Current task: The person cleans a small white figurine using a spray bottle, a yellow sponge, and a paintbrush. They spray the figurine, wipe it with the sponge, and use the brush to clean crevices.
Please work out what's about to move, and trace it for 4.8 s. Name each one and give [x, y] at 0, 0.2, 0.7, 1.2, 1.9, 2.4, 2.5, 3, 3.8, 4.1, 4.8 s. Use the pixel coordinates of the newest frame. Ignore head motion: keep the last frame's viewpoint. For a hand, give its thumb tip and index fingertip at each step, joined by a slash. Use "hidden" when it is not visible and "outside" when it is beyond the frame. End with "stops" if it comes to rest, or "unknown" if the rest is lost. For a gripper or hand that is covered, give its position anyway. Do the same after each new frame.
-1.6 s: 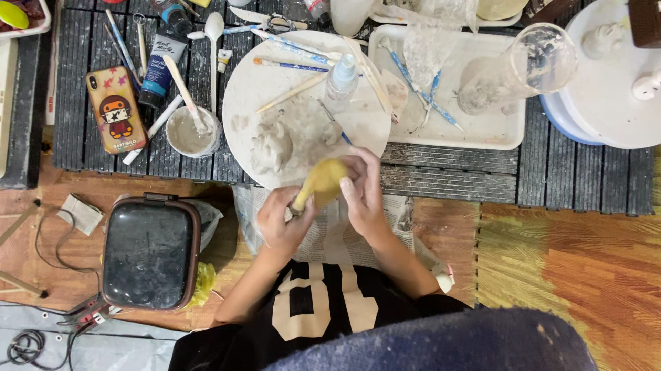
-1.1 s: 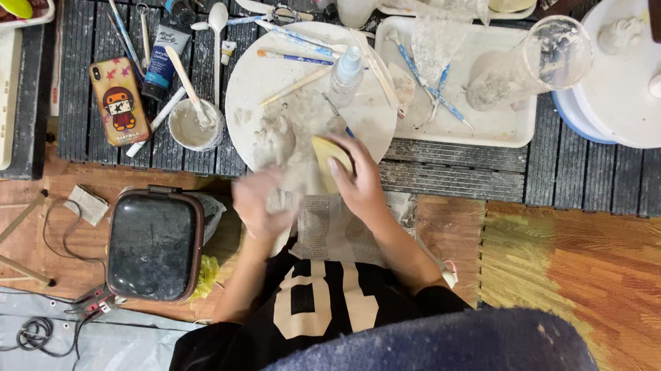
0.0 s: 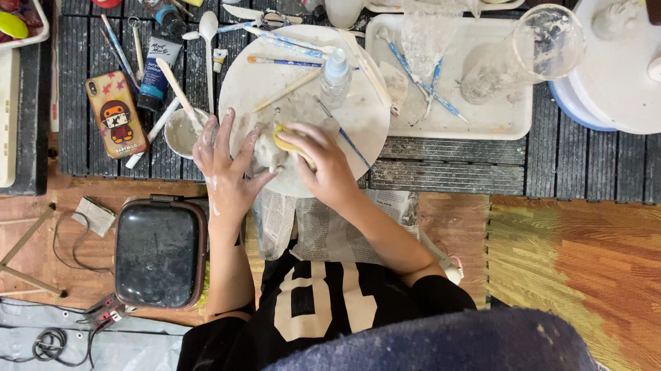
round yellow sponge: [292, 145] [296, 156] [299, 151] [292, 165] [295, 161] [307, 177] [312, 175] [324, 177] [315, 195] [325, 192] [312, 188]
small white clay figurine: [268, 147] [271, 144] [270, 146] [267, 145] [269, 147] [269, 146] [269, 146] [290, 157] stops
left hand: [281, 171]/[259, 130] [280, 174]/[259, 131] [277, 173]/[258, 129] [275, 171]/[255, 129] [272, 174]/[257, 134] [274, 178]/[234, 115] [271, 178]/[235, 116] [300, 181]/[271, 134] [300, 181]/[263, 132] [293, 190]/[261, 135] [291, 192]/[266, 137]
right hand: [293, 153]/[284, 136] [305, 164]/[292, 152] [300, 159]/[288, 144] [294, 176]/[287, 153] [294, 156]/[295, 131] [308, 167]/[307, 142] [313, 166]/[312, 149] [323, 172]/[326, 156] [311, 186]/[310, 174] [326, 186]/[322, 174] [315, 192]/[312, 182]

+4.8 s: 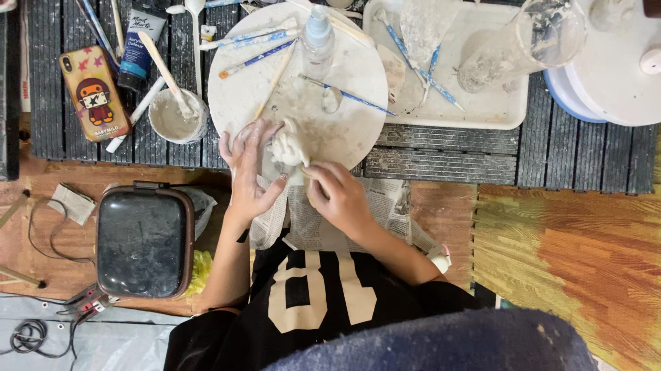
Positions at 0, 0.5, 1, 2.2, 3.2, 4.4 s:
round yellow sponge: [309, 175] [300, 175] [309, 171] [283, 137] [299, 145] [303, 152]
small white clay figurine: [289, 143] [289, 144] [281, 143] [268, 138] stops
left hand: [287, 179]/[261, 120] [283, 180]/[263, 122] [251, 156]/[243, 101] [253, 167]/[242, 112] [256, 173]/[244, 115] [292, 170]/[248, 118]
right hand: [312, 179]/[309, 169] [303, 182]/[303, 171] [311, 172]/[306, 163] [298, 157]/[286, 147] [303, 152]/[291, 134] [311, 156]/[298, 146]

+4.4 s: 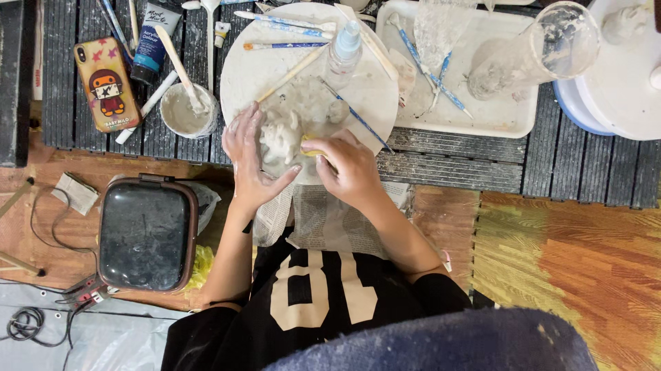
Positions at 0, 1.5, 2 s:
round yellow sponge: [312, 149] [324, 155] [317, 170]
right hand: [319, 154]/[308, 143] [320, 142]/[318, 126] [313, 173]/[314, 154]

